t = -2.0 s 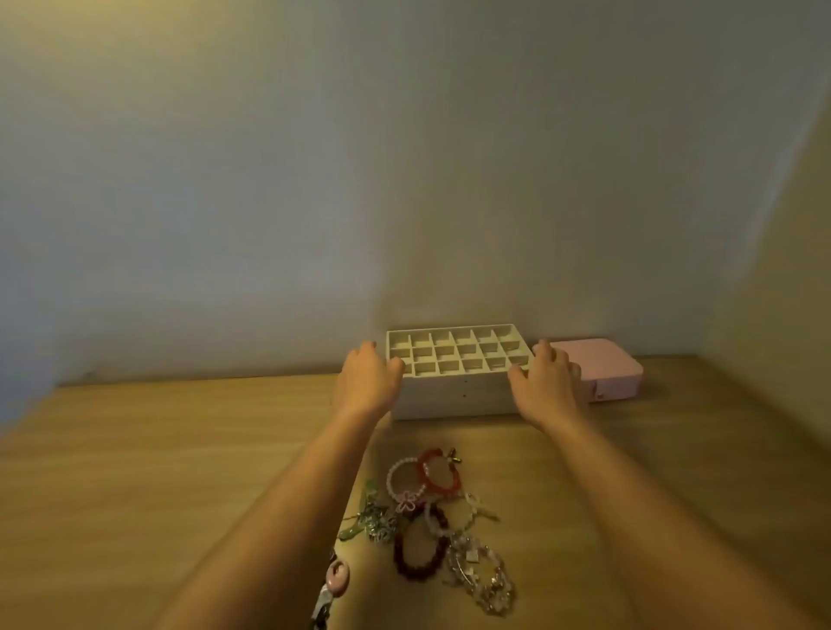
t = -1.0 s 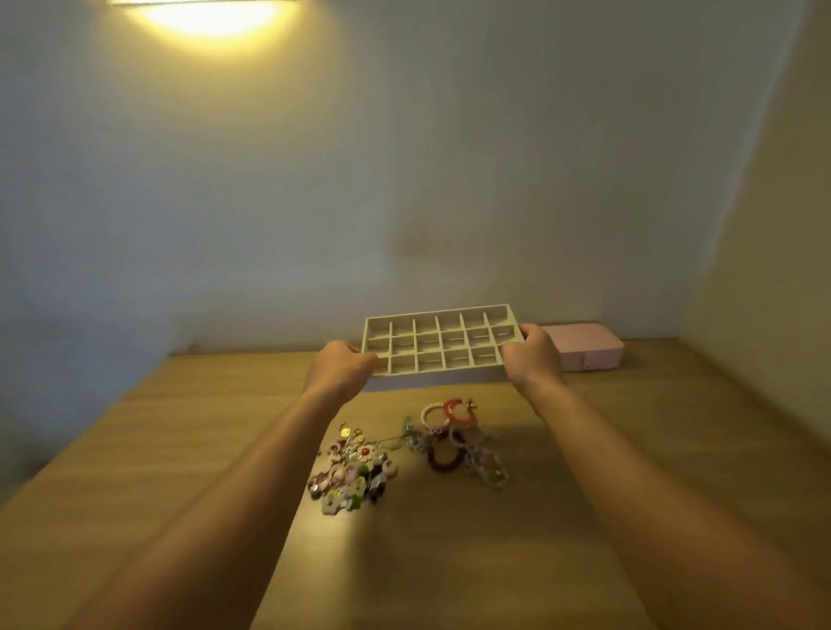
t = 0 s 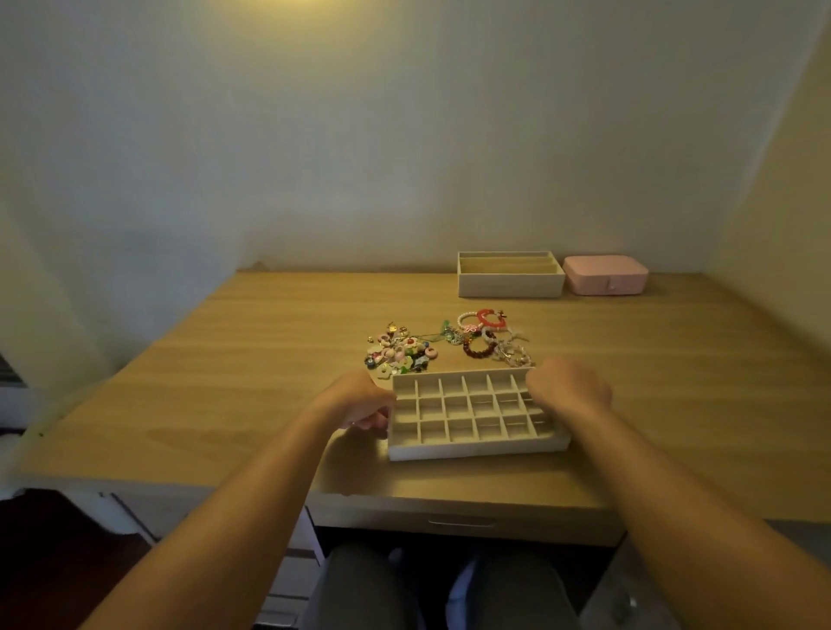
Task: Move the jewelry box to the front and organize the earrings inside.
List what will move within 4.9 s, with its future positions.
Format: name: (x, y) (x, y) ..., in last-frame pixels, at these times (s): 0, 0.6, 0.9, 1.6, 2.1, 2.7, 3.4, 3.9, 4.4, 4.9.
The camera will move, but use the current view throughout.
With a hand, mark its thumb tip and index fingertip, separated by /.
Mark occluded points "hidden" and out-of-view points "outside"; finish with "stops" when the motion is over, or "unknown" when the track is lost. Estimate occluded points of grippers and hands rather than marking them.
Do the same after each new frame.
pink ring earring with cream top: (431, 352) (430, 355) (437, 353) (441, 331) (444, 328) (419, 337) (404, 374) stops
left hand: (389, 401)/(384, 417) (433, 348)/(429, 340) (444, 352)/(438, 343) (445, 332)/(439, 327) (433, 320)/(431, 315) (413, 325)/(417, 315) (400, 371)/(403, 361) (398, 373)/(405, 367) (395, 370)/(408, 367) (397, 372)/(400, 359)
right hand: (543, 373)/(548, 386) (435, 360)/(434, 358) (433, 369)/(441, 375) (437, 333)/(438, 332) (447, 323)/(445, 332) (421, 328)/(424, 348) (400, 371)/(405, 374) (398, 383)/(403, 382) (411, 375)/(402, 380) (416, 376)/(400, 381)

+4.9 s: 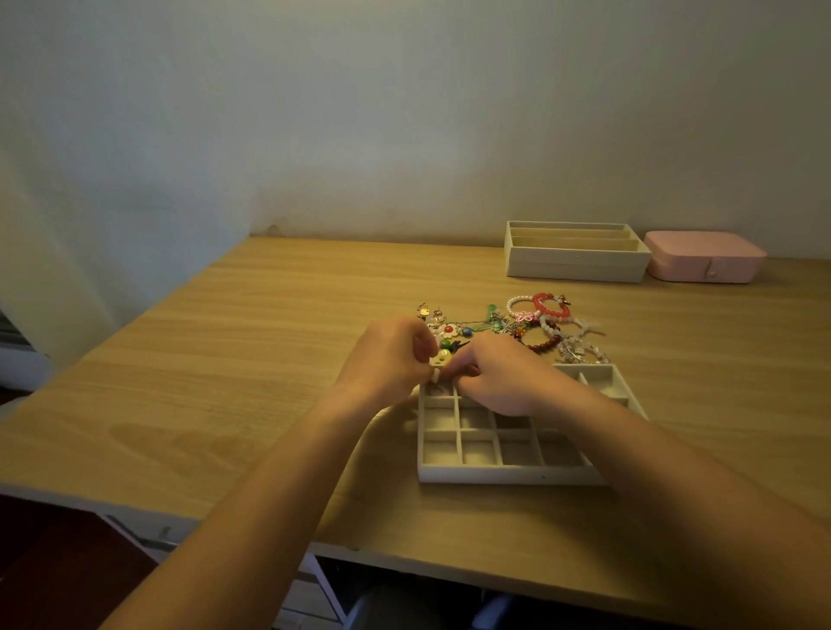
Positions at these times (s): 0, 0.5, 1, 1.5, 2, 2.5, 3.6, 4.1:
pink ring earring with cream top: hidden hidden hidden (430, 349) (430, 349) (425, 347) (434, 319) (442, 318)
left hand: (431, 371)/(436, 354) (438, 372)/(435, 356) (426, 363)/(434, 357) (401, 337)/(413, 331) (398, 310)/(410, 301) (397, 312)/(408, 306) (439, 307)/(435, 288) (453, 318)/(442, 285)
right hand: (457, 378)/(434, 383) (451, 373)/(430, 378) (450, 373)/(433, 379) (455, 324)/(442, 326) (431, 340)/(434, 342) (419, 352)/(425, 341) (436, 334)/(443, 302) (439, 310)/(447, 308)

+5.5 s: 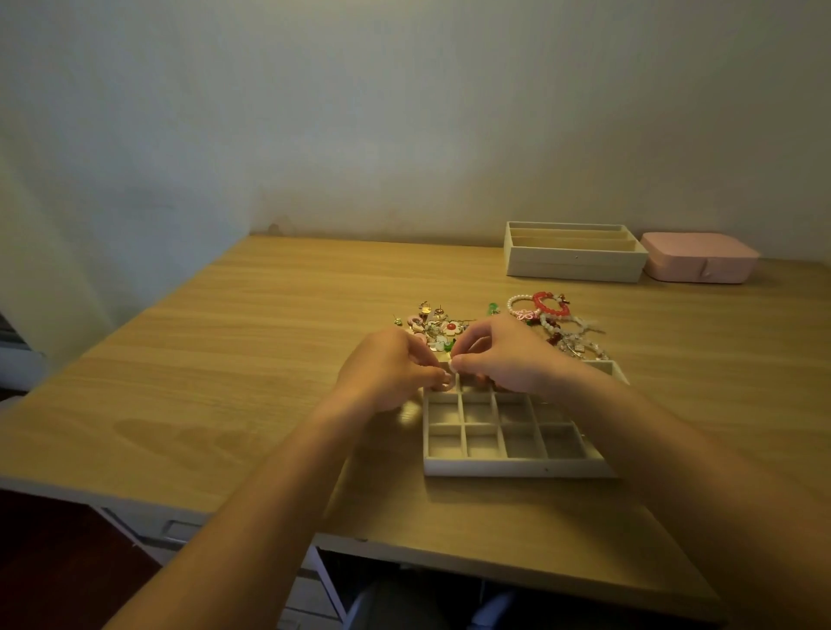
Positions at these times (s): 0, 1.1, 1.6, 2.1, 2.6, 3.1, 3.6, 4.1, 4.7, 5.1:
left hand: (450, 373)/(443, 371) (447, 359)/(435, 367) (455, 368)/(440, 366) (454, 363)/(437, 352) (437, 370)/(442, 371) (434, 367)/(440, 367) (433, 367)/(439, 365) (440, 367)/(438, 365) (441, 383)/(439, 364) (443, 383)/(438, 364)
right hand: (450, 360)/(449, 360) (452, 363)/(445, 363) (451, 365)/(445, 366) (452, 364)/(446, 365) (444, 368)/(439, 368) (444, 365)/(446, 369) (439, 363)/(446, 372) (439, 362)/(445, 376) (446, 351)/(448, 359) (443, 357)/(455, 358)

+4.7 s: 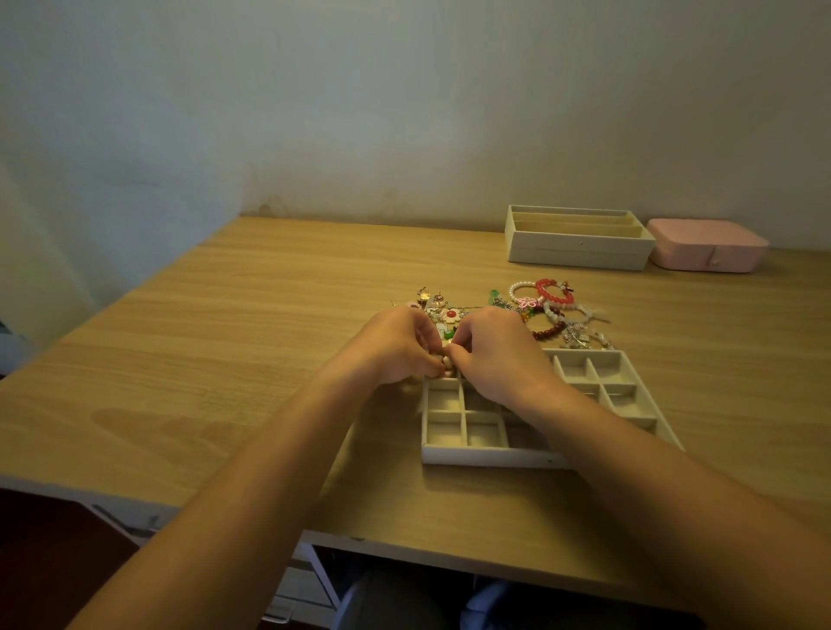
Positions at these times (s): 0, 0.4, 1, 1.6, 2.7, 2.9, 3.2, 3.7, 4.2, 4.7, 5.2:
cream flower earring with yellow bead: hidden hidden hidden hidden (409, 354) (409, 354) (417, 350) (421, 309) (452, 292) (466, 319) (472, 361)
left hand: (441, 372)/(440, 353) (444, 373)/(438, 353) (434, 375)/(438, 353) (437, 376)/(439, 349) (396, 311)/(408, 307) (398, 314)/(410, 312) (422, 356)/(424, 343) (418, 309)/(420, 296) (444, 290)/(445, 286) (453, 303)/(456, 305) (445, 334)/(451, 329)
right hand: (447, 339)/(449, 347) (444, 345)/(456, 346) (437, 362)/(436, 361) (440, 346)/(446, 352) (456, 320)/(467, 329) (463, 298)/(473, 309) (456, 291)/(456, 300) (454, 298)/(440, 294) (451, 295)/(453, 286) (467, 312)/(464, 307) (466, 353)/(465, 346)

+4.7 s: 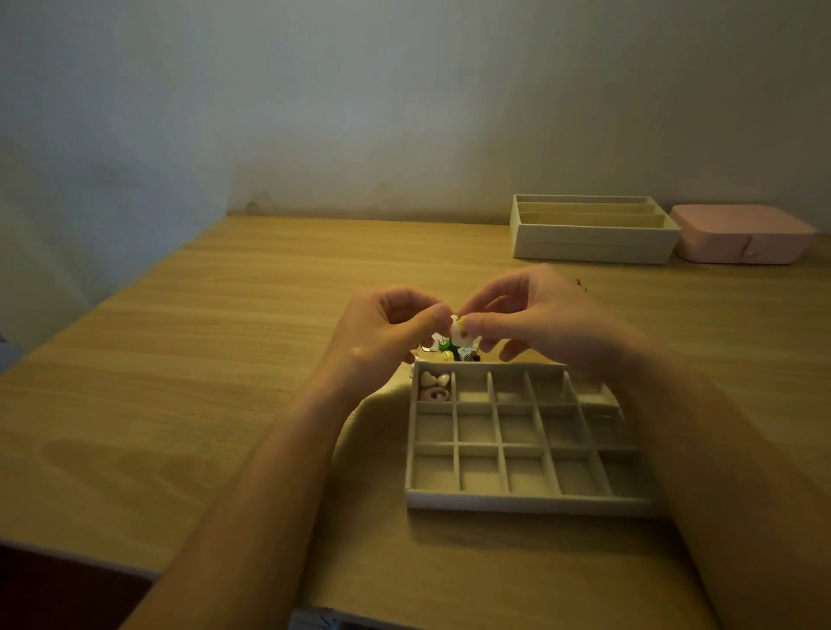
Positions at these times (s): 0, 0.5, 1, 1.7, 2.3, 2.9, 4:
cream flower earring with yellow bead: (461, 331) (470, 379) (469, 386) (473, 385) (464, 387) stops
cream flower earring with yellow bead: (444, 357) (444, 357) (444, 357) (444, 357) (444, 357) (458, 348) (462, 311)
left hand: (445, 313)/(448, 315) (438, 347)/(445, 342) (444, 358)/(450, 349) (444, 369)/(475, 369) (430, 326)/(435, 324) (467, 343)/(455, 341) (451, 300)/(455, 300)
right hand: (461, 324)/(458, 318) (462, 371)/(460, 362) (455, 379)/(465, 370) (472, 357)/(462, 354) (475, 352)/(465, 353) (472, 304)/(467, 312) (467, 319)/(464, 302)

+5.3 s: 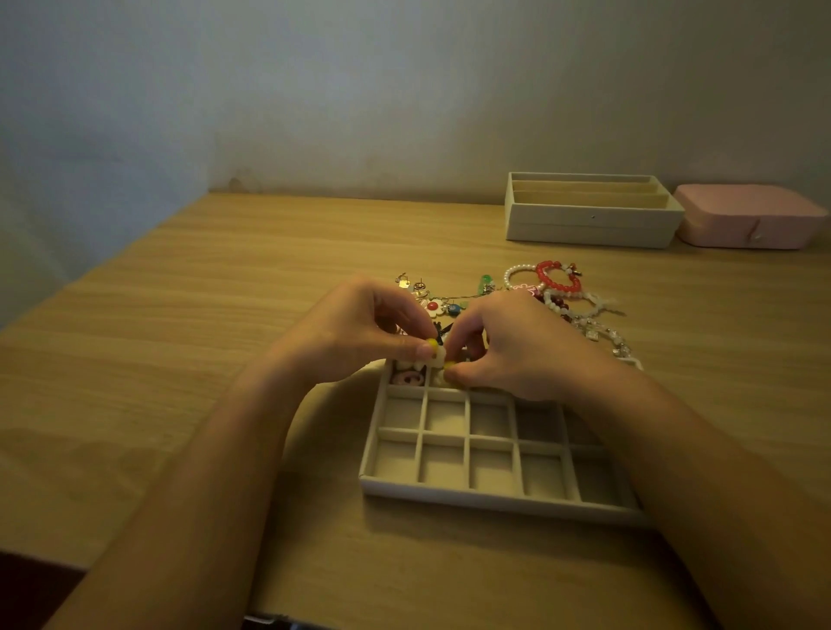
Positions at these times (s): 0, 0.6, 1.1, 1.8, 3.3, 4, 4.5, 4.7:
cream flower earring with yellow bead: (434, 352) (442, 366) (449, 367) (446, 371) stops
left hand: (434, 357)/(436, 339) (450, 366)/(444, 354) (447, 362)/(454, 351) (455, 354)/(451, 351) (388, 277)/(393, 280) (405, 319)/(393, 307) (395, 311)/(398, 300) (411, 286)/(407, 272)
right hand: (436, 370)/(436, 358) (445, 365)/(445, 358) (452, 353)/(441, 353) (450, 351)/(445, 354) (461, 323)/(439, 334) (419, 287)/(409, 289) (421, 289)/(410, 288) (431, 290)/(416, 278)

